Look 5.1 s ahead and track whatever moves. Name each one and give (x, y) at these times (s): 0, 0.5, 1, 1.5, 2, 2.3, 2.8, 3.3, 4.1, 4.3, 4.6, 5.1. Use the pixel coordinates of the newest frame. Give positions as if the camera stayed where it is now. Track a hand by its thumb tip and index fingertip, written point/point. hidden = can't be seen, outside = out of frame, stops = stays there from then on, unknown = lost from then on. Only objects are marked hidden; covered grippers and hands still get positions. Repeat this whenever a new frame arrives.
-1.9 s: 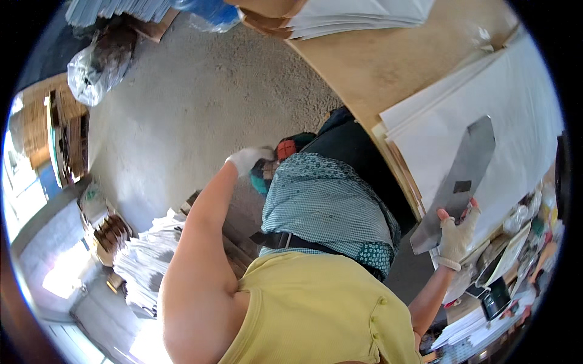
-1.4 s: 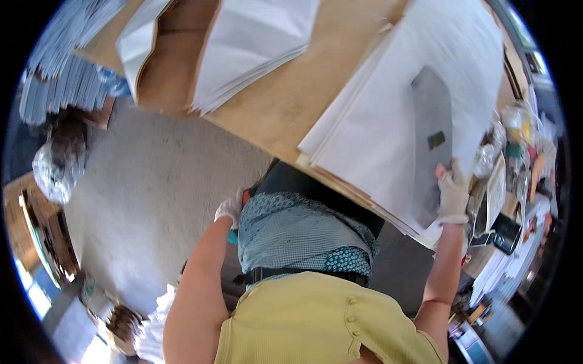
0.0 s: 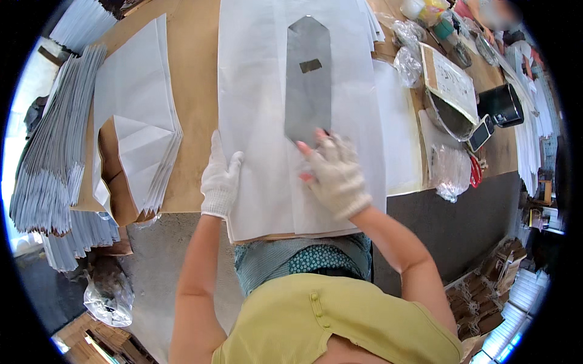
grey metal template plate: (309, 80) (335, 53) stops
white paper bag with brown lining: (296, 118) (303, 132) (299, 137) (300, 110) (293, 109) (294, 111) (291, 113) (290, 107) (302, 98) (296, 126) (305, 118) (307, 125)
left hand: (238, 155)/(213, 133) (226, 184)/(218, 157) (219, 186)/(233, 178) (231, 157)/(232, 166) (243, 145)/(237, 140) (278, 161)/(271, 141) (283, 152)/(270, 133) (279, 158)/(268, 135) (297, 182)/(302, 167) (300, 242)/(290, 243) (340, 169)/(337, 161) (320, 187)/(317, 172)
right hand: (309, 174)/(305, 144) (386, 139)/(390, 123) (393, 186)/(380, 174) (403, 140)/(400, 132) (376, 128)/(377, 129) (378, 129)/(380, 129) (296, 141)/(304, 116) (341, 137)/(342, 113) (359, 145)/(360, 137) (360, 161)/(361, 152) (384, 161)/(378, 157) (359, 187)/(363, 165)

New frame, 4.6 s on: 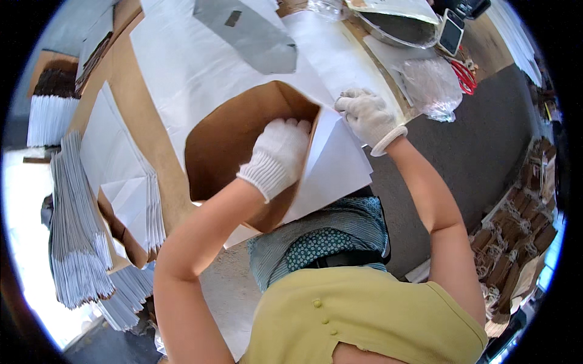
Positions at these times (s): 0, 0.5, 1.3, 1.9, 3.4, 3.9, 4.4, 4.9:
grey metal template plate: (242, 29) (242, 29) (242, 29) (242, 29) (242, 29) (259, 14) (256, 164) (253, 165)
white paper bag with brown lining: (246, 109) (250, 113) (241, 135) (233, 132) (232, 112) (227, 101) (238, 122) (239, 131)
left hand: (300, 141)/(297, 134) (288, 168)/(288, 153) (269, 113)/(260, 113) (180, 169)/(203, 150) (255, 131)/(227, 109) (251, 178)/(224, 156) (230, 208)/(219, 189) (235, 214)/(232, 198)
right hand: (347, 111)/(340, 109) (328, 151)/(321, 126) (302, 168)/(288, 139) (255, 134)/(243, 109) (278, 179)/(269, 175) (323, 40)/(337, 25) (345, 109)/(342, 98) (324, 110)/(322, 101)

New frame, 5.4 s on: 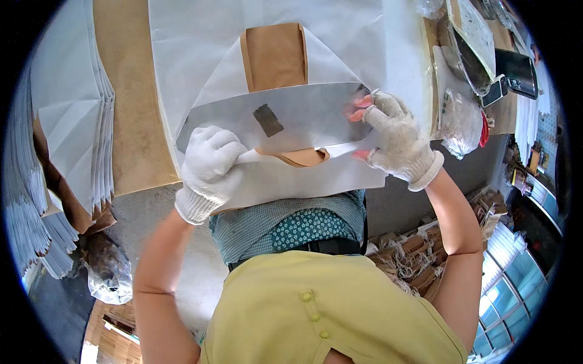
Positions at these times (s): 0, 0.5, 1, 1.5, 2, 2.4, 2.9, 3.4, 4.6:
grey metal template plate: (275, 118) (309, 94) (336, 127) (368, 112) (276, 125) (279, 94) outside stops
white paper bag with brown lining: (269, 59) (268, 63) (261, 61) (274, 56) outside outside (49, 98) (64, 98) (64, 98)
white paper bag with brown lining: (291, 187) (291, 187) (291, 187) (291, 187) (291, 187) (291, 187) (291, 187) (217, 22) (254, 8)
left hand: (241, 161)/(237, 156) (242, 104)/(218, 56) (250, 119)/(260, 106) (254, 122)/(247, 91) (190, 131)/(179, 108) (179, 116)/(195, 115) (29, 191)/(36, 186) (47, 181)/(41, 187) (154, 103)/(155, 116)
right hand: (363, 148)/(361, 122) (351, 109)/(344, 58) (351, 121)/(342, 87) (288, 113)/(278, 88) (359, 87)/(352, 72) (356, 108)/(370, 68) (418, 34)/(422, 23) (382, 174)/(377, 146) (390, 59)/(391, 63)

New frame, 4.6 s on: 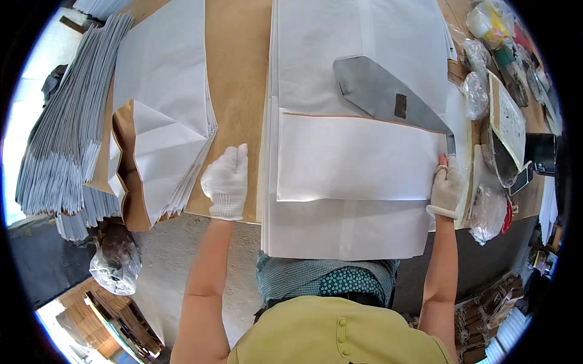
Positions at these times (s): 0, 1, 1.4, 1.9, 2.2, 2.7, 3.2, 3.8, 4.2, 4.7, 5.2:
white paper bag with brown lining: (363, 109) (349, 111) (347, 114) (359, 107) (367, 104) (416, 106) (398, 136) (393, 145) (385, 169) (378, 147) (368, 129)
left hand: (248, 149)/(244, 160) (312, 157)/(304, 139) (329, 176)/(318, 144) (330, 149)/(318, 136) (319, 147)/(314, 135) (360, 167)/(374, 136) (359, 240)/(378, 220) (356, 255)/(372, 243) (353, 273)/(352, 254) (318, 224)/(315, 193) (397, 187)/(395, 179)
right hand: (442, 158)/(442, 161) (435, 149)/(435, 156) (439, 149)/(437, 153) (342, 152)/(348, 127) (428, 152)/(439, 132) (457, 153)/(462, 145) (427, 196)/(425, 189) (426, 182)/(427, 177) (427, 191)/(430, 184) (432, 191)/(428, 186) (432, 204)/(435, 192)

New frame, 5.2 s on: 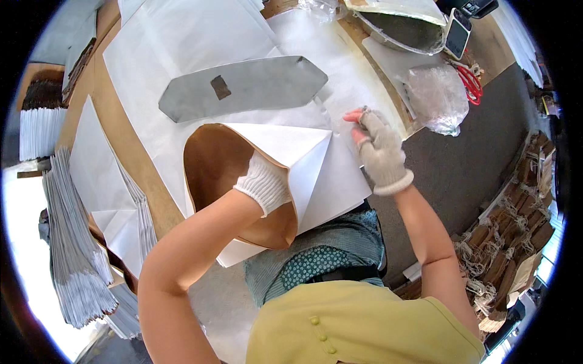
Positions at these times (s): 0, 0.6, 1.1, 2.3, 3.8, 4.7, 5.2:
grey metal template plate: (239, 87) (239, 87) (239, 87) (239, 87) (239, 87) (276, 64) (263, 175)
white paper bag with brown lining: (228, 123) (235, 135) (232, 135) (226, 149) (225, 142) (221, 134) (225, 136)
left hand: (302, 146)/(307, 137) (259, 129)/(251, 137) (225, 134)/(224, 123) (201, 191)/(191, 167) (246, 195)/(213, 168) (236, 217)/(211, 197) (221, 225)/(211, 215)
right hand: (347, 138)/(341, 124) (321, 170)/(310, 143) (295, 176)/(285, 135) (242, 152)/(228, 145) (268, 148)/(257, 125) (366, 61)/(362, 52) (337, 125)/(339, 112)

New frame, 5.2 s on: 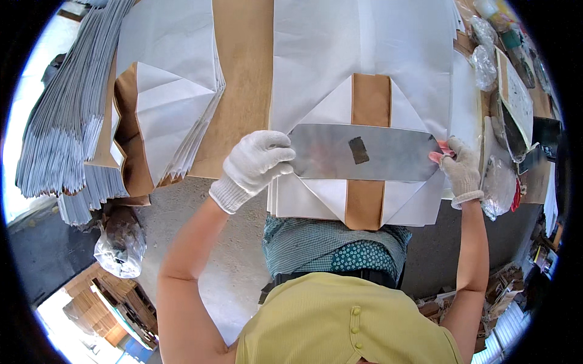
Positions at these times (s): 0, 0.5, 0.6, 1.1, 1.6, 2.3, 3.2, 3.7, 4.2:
grey metal template plate: (363, 152) (362, 152) (362, 151) (360, 147) (403, 144) (428, 156) (354, 139) (400, 50) (400, 50)
white paper bag with brown lining: (360, 96) (356, 106) (357, 102) (354, 108) (346, 101) (352, 101) (358, 44) (171, 50) (163, 77)
left hand: (287, 172)/(289, 156) (311, 187)/(317, 175) (316, 184)/(317, 178) (328, 177)/(325, 164) (336, 140)/(338, 126) (335, 149)/(337, 129) (266, 139)/(281, 143) (93, 124)/(100, 123) (104, 143)/(92, 142)
right hand: (433, 155)/(437, 146) (426, 149)/(426, 132) (424, 152)/(424, 134) (411, 182)/(417, 159) (411, 171)/(411, 117) (369, 149)/(363, 128) (421, 158)/(432, 131) (474, 108)/(480, 92) (433, 217)/(436, 185)

